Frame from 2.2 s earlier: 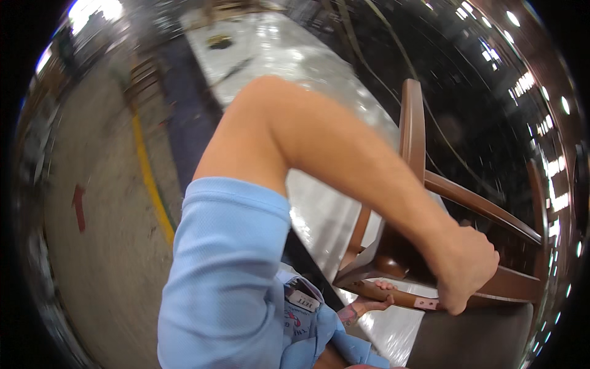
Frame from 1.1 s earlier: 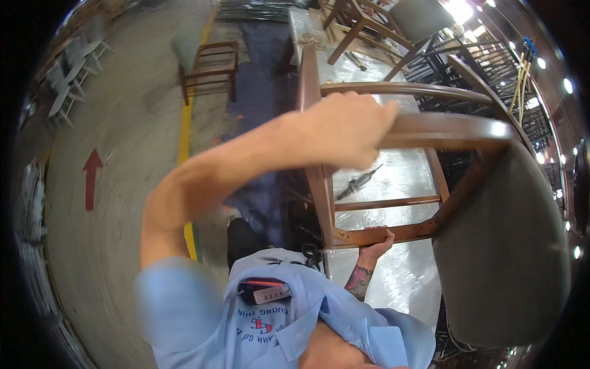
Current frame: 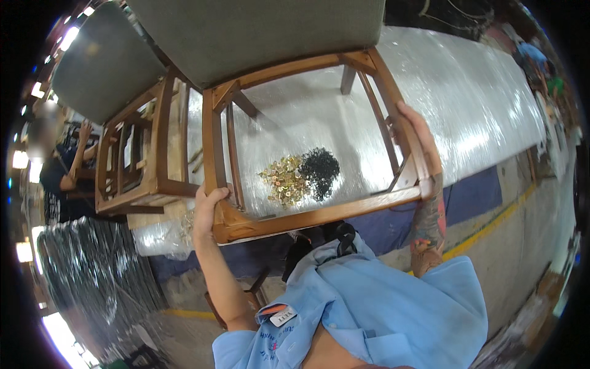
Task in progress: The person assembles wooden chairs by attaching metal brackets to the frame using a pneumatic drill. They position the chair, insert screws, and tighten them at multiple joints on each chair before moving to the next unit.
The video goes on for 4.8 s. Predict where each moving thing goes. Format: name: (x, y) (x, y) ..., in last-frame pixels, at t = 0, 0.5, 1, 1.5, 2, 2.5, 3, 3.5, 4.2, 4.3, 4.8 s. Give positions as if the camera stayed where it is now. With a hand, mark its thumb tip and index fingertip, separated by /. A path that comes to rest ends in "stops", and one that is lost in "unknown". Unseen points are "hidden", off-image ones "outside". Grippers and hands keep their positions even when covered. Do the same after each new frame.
wooden chair with grey padded backrest: (295, 92) (287, 91) (298, 123) (301, 120) (302, 115) (276, 90) stops
small brass bracket: hidden hidden hidden hidden hidden hidden hidden (248, 105) (213, 83) (214, 84) (207, 86)
small brass bracket: hidden hidden hidden hidden hidden hidden (279, 135) (279, 89) (289, 59) (291, 59) (288, 55)
left hand: (221, 189)/(223, 183) (225, 186)/(229, 180) (300, 217)/(297, 219) (292, 171)/(295, 166) (298, 176)/(294, 174) (232, 263)/(245, 254) (265, 166)/(272, 152) (250, 112)/(252, 108) (213, 84)/(210, 87) (216, 84)/(213, 88) (196, 89)/(200, 93)
right hand: (399, 106)/(392, 113) (429, 145)/(429, 145) (431, 152)/(429, 148) (427, 154)/(426, 148) (414, 143)/(421, 129) (330, 197)/(310, 181) (275, 157)/(270, 147) (274, 96)/(271, 87) (290, 59)/(287, 56) (290, 55)/(288, 52) (351, 32)/(347, 27)

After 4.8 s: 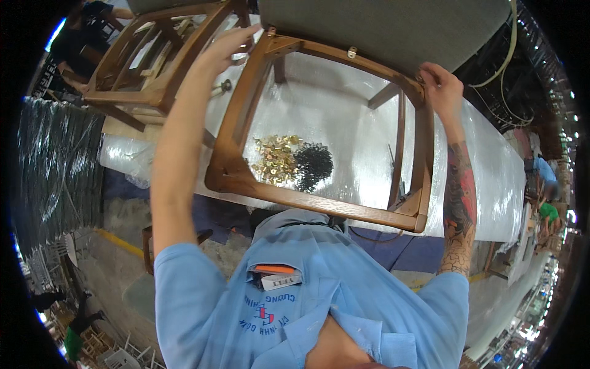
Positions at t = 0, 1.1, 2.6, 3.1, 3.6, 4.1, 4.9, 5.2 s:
grey pneumatic screwdriver: hidden hidden hidden hidden hidden (404, 251) (318, 216) (239, 203)
left hand: (261, 28)/(258, 34) (230, 217)/(225, 223) (296, 168)/(309, 173) (297, 191)/(291, 192) (301, 191)/(296, 190) (308, 173)/(304, 181) (189, 198)/(192, 204) (194, 81)/(206, 84)

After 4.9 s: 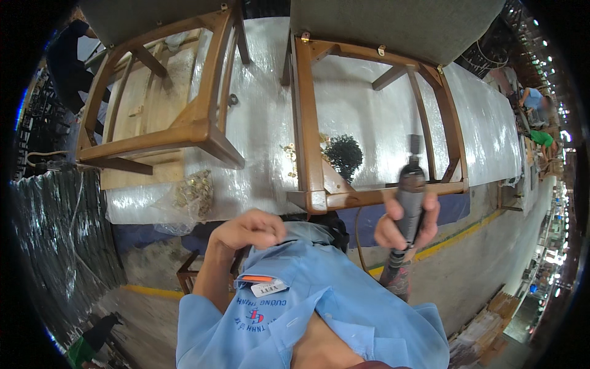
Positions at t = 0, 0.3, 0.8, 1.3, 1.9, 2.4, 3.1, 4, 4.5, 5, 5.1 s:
grey pneumatic screwdriver: (408, 205) (334, 223) (337, 217) (345, 183) (338, 140) (335, 126) (333, 120) (327, 115) (362, 135) (418, 182) (432, 184)
left hand: (274, 234)/(275, 238) (242, 106)/(257, 108) (271, 89)/(284, 94) (278, 47)/(282, 65) (304, 43)/(300, 59) (304, 43)/(295, 64) (303, 45)/(296, 64) (303, 44)/(300, 62) (266, 70)/(277, 74) (331, 38)/(333, 38) (357, 39)/(355, 39)
right hand: (437, 204)/(431, 206) (366, 216)/(338, 224) (358, 213)/(332, 219) (361, 158)/(336, 160) (348, 107)/(326, 113) (340, 92)/(323, 97) (343, 89)/(322, 98) (330, 77)/(317, 89) (380, 104)/(358, 98) (430, 164)/(420, 172) (442, 170)/(431, 178)

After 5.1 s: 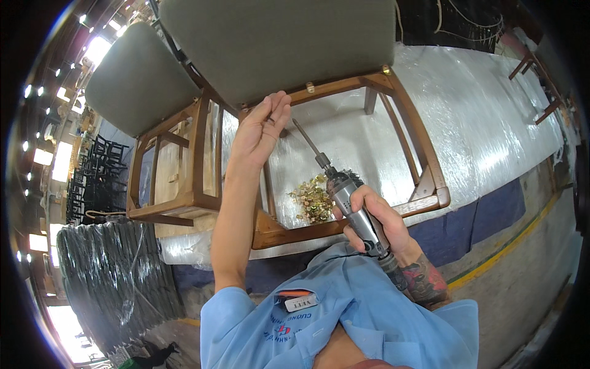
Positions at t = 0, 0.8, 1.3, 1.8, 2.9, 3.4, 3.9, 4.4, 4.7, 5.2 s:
grey pneumatic screwdriver: (359, 214) (426, 196) (440, 162) (427, 143) (418, 137) (415, 136) (415, 134) (414, 134) (413, 141) (382, 172)
left hand: (266, 100)/(274, 96) (357, 78)/(361, 88) (382, 79)/(377, 99) (385, 77)/(381, 85) (382, 76)/(380, 90) (383, 78)/(380, 90) (384, 77)/(381, 88) (376, 94)/(375, 101) (325, 120)/(324, 117) (319, 100)/(317, 102)
right hand: (371, 195)/(357, 208) (435, 185)/(423, 197) (443, 136)/(430, 146) (428, 113)/(418, 124) (416, 105)/(408, 116) (412, 102)/(405, 113) (411, 102)/(403, 114) (408, 102)/(401, 113) (410, 108)/(402, 119) (375, 156)/(369, 168)

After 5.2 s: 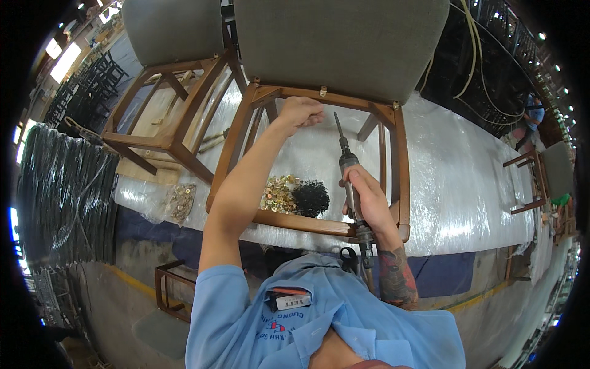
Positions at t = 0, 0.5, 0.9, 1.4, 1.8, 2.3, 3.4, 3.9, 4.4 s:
grey pneumatic screwdriver: (353, 189) (349, 195) (347, 194) (348, 195) (347, 196) (345, 175) (328, 160) (323, 158) (325, 154)
left hand: (321, 106)/(319, 107) (327, 104)/(327, 105) (333, 102)/(332, 108) (331, 98)/(328, 108) (331, 97)/(328, 110) (320, 102)/(317, 109) (328, 96)/(322, 108) stops
right hand: (353, 172)/(343, 181) (347, 178)/(340, 185) (343, 182)/(336, 187) (341, 185)/(336, 190) (341, 184)/(336, 190) (342, 153)/(334, 163) (330, 133)/(319, 142) (326, 132)/(315, 139) (327, 126)/(319, 137)

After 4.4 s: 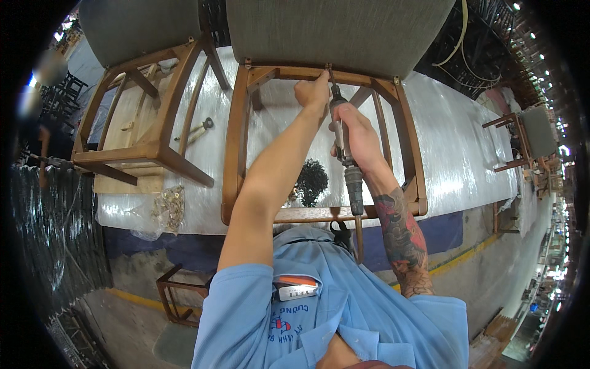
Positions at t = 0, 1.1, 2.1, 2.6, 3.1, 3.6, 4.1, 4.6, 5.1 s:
grey pneumatic screwdriver: (343, 137) (341, 135) (445, 204) (429, 197) (425, 190) (424, 186) (426, 186) (432, 186) (508, 173)
left hand: (328, 73)/(321, 87) (327, 75)/(318, 88) (374, 180)/(389, 203) (315, 195)/(309, 184) (308, 195)/(308, 188) (296, 183)/(297, 183) (298, 166)/(298, 172) (322, 154)/(329, 155) (321, 159)/(325, 161)
right hand: (344, 107)/(334, 119) (342, 105)/(332, 114) (425, 204)/(435, 184) (395, 193)/(397, 180) (394, 186)/(397, 171) (395, 182)/(398, 169) (396, 179)/(398, 168) (420, 178)/(415, 162) (530, 185)/(524, 167)

